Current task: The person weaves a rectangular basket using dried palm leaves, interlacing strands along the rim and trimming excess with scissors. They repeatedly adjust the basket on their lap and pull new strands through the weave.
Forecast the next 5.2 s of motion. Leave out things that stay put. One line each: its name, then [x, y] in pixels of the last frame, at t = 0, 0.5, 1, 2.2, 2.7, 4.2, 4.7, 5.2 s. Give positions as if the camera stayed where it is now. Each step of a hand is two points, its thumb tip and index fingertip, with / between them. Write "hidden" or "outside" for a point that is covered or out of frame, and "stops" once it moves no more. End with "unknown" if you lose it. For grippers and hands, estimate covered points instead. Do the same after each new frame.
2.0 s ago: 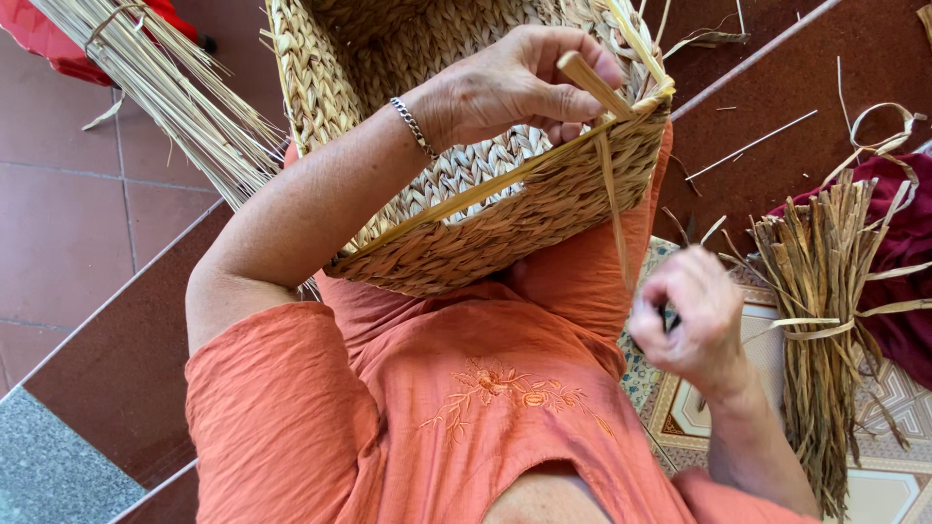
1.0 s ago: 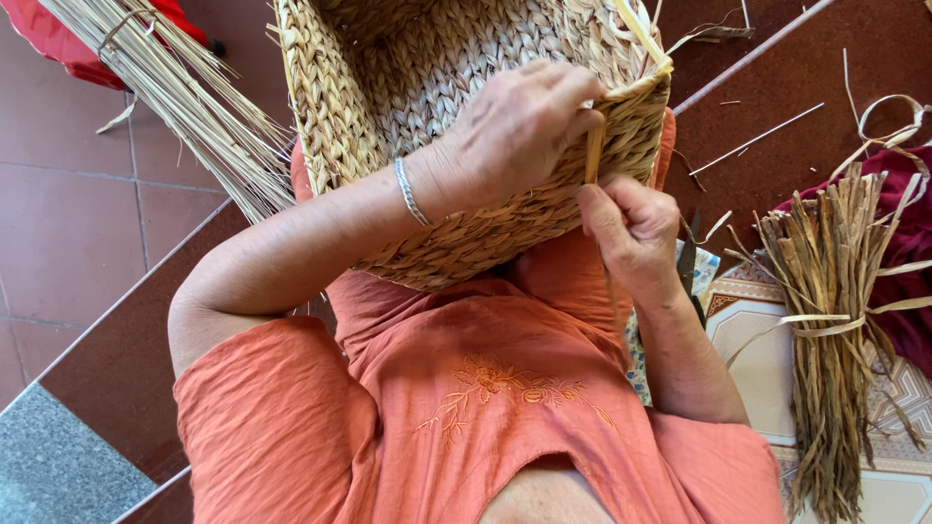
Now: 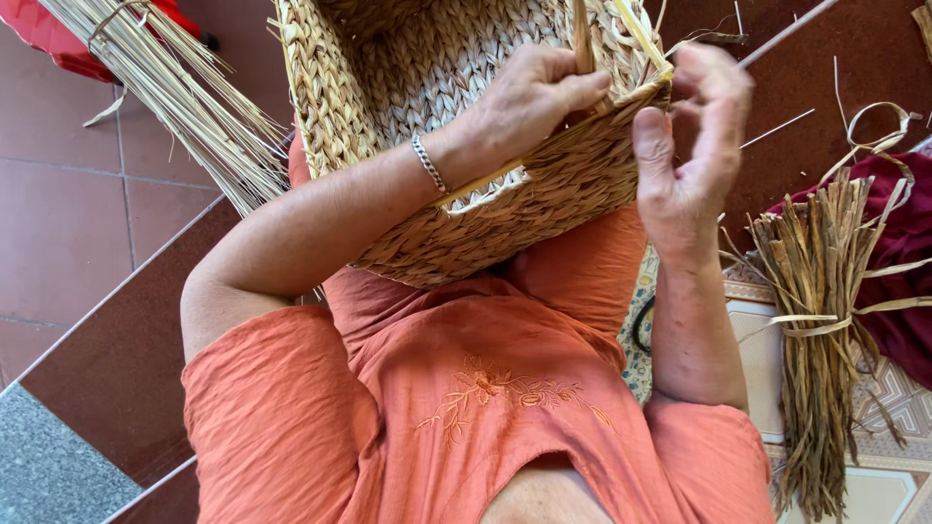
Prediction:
dried leaf weaving strand: [581, 36] [578, 43] [575, 49] [571, 46] [604, 156] [557, 206] [459, 153] [518, 109]
right hand: [646, 105]/[683, 55] [590, 156]/[593, 130] [598, 159]/[591, 129] [598, 152]/[613, 136] [643, 224]/[644, 240] [533, 224]/[540, 252] [594, 178]/[599, 174] [584, 149]/[652, 98]

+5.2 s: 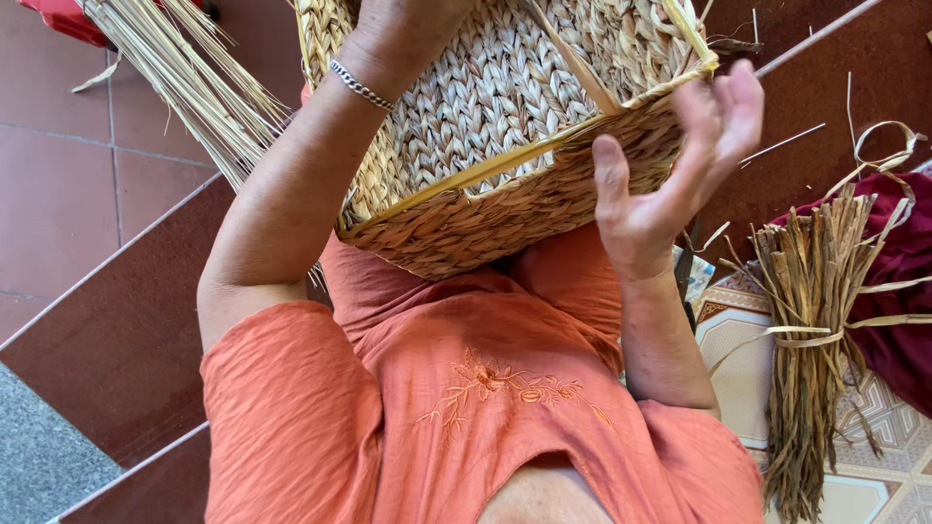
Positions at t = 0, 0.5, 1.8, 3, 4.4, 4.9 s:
dried leaf weaving strand: [538, 98] [588, 65] [566, 56] [624, 197] [545, 229] [550, 142]
right hand: [605, 146]/[682, 96] [556, 177]/[611, 133] [560, 169]/[604, 131] [668, 289]/[674, 299] [543, 254]/[564, 252] [579, 162]/[594, 124]

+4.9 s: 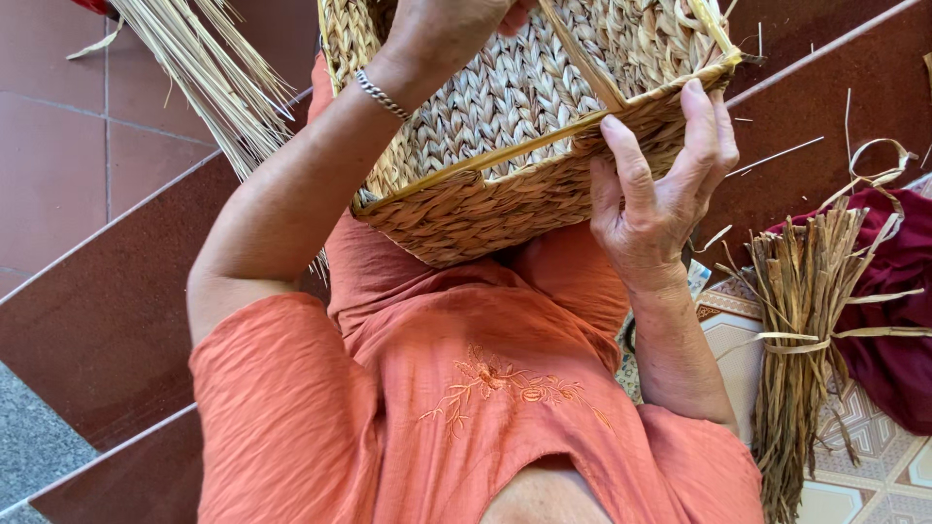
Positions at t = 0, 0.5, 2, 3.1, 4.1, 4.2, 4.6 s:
dried leaf weaving strand: [566, 136] [573, 59] [560, 56] [596, 234] [583, 191] [536, 250] [532, 83]
right hand: [591, 159]/[609, 121] [563, 171]/[605, 127] [597, 145]/[631, 140] [611, 329]/[616, 326] [552, 233]/[565, 250] [548, 243]/[559, 251] [599, 150]/[621, 137]

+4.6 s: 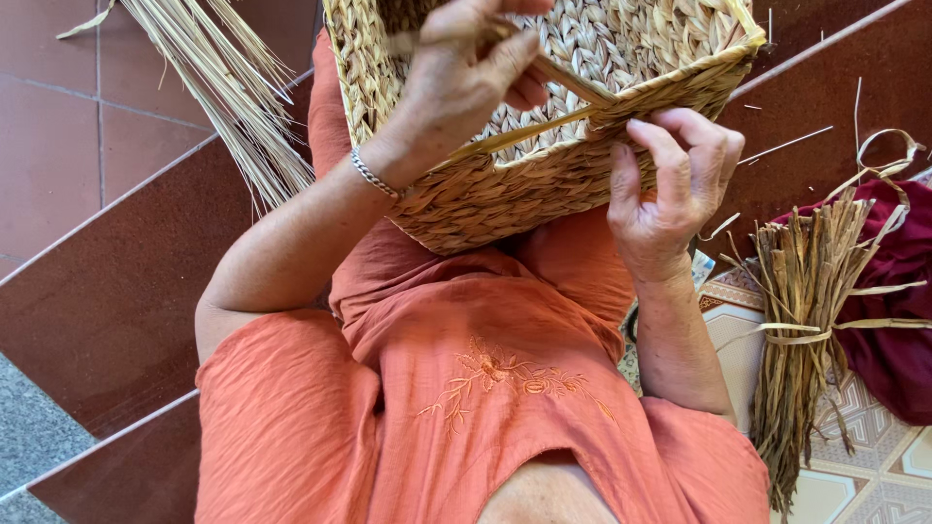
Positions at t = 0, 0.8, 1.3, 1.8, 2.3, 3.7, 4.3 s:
rectangular woven basket: [532, 99] [521, 109] [507, 105] [504, 106] [512, 103] [537, 89] [531, 79]
dried leaf weaving strand: [542, 64] [492, 39] [474, 34] [458, 25] [458, 26] [475, 6] [553, 147]
black-handled scissors: [670, 285] [659, 284] [653, 286] [627, 273] [596, 236] [674, 277] [687, 264]
left hand: [531, 33]/[545, 32] [562, 118]/[576, 103] [539, 109]/[553, 104] [552, 101]/[538, 92] [557, 116]/[545, 104] [531, 95]/[569, 39] [548, 97]/[582, 52]
right hand: [611, 137]/[634, 123] [646, 302]/[663, 297] [648, 306]/[660, 296] [679, 329]/[598, 258] [644, 271]/[557, 237] [658, 299]/[681, 288] [549, 175]/[542, 160]

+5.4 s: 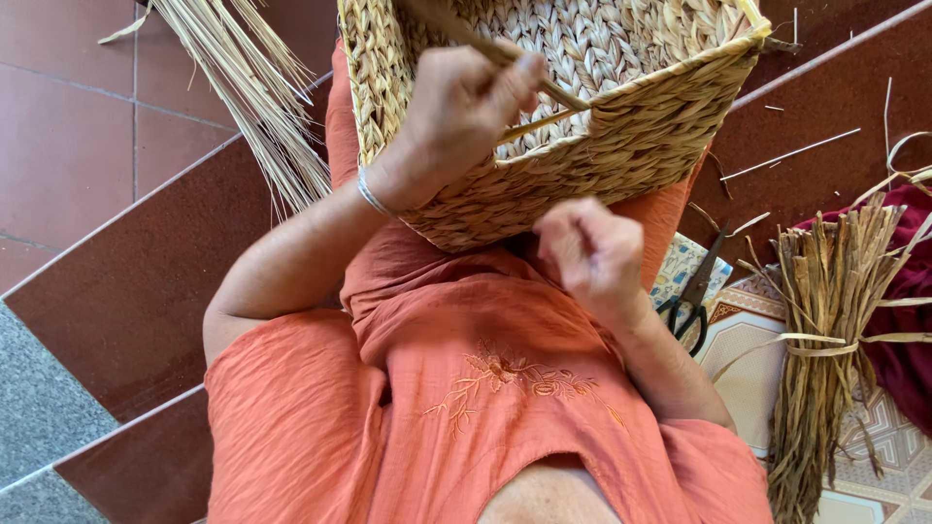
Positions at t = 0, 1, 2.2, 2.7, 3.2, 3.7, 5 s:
rectangular woven basket: [542, 99] [557, 92] [577, 90] [585, 84] [591, 81] [599, 82] [593, 51]
dried leaf weaving strand: [502, 58] [523, 212] [495, 193] [532, 141] [556, 140] [549, 116] [540, 147]
left hand: [544, 75]/[541, 85] [559, 144]/[555, 114] [545, 136]/[534, 125] [517, 86]/[493, 61] [531, 145]/[543, 121] [549, 115]/[527, 112] [550, 166]/[562, 123]
right hand: [549, 220]/[546, 223] [548, 230]/[540, 240] [541, 201]/[537, 221] [548, 144]/[546, 137] [560, 163]/[574, 161] [549, 193]/[545, 205] [551, 169]/[573, 175]

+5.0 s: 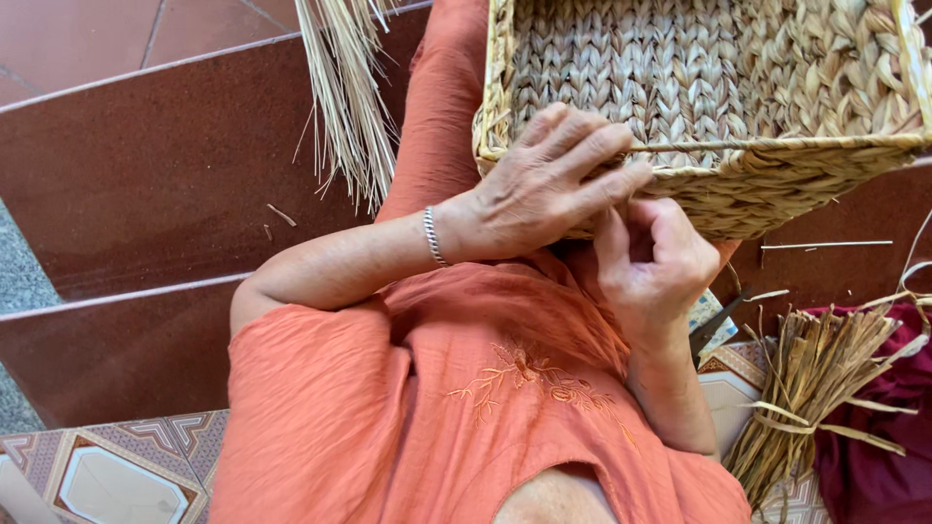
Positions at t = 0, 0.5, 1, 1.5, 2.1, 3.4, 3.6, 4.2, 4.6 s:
rectangular woven basket: [692, 102] [694, 102] [669, 124] [681, 133] [679, 134] [687, 145] stops
dried leaf weaving strand: [619, 182] [627, 126] [632, 144] [619, 174] [606, 153] [667, 167] [670, 166] [663, 162] [652, 169]
left hand: [606, 196]/[638, 162] [645, 124]/[656, 80] [633, 146]/[618, 138] [597, 173]/[640, 127] [612, 143]/[618, 127] [652, 156]/[657, 141] [652, 150]/[660, 134] [642, 169]/[664, 146] [634, 164]/[648, 143]
right hand: [602, 198]/[621, 211] [634, 190]/[628, 210] [620, 186]/[639, 143] [612, 187]/[624, 182] [583, 211]/[596, 218] [648, 195]/[653, 184] [642, 192]/[652, 182] [638, 186]/[651, 173] [638, 189]/[700, 166]

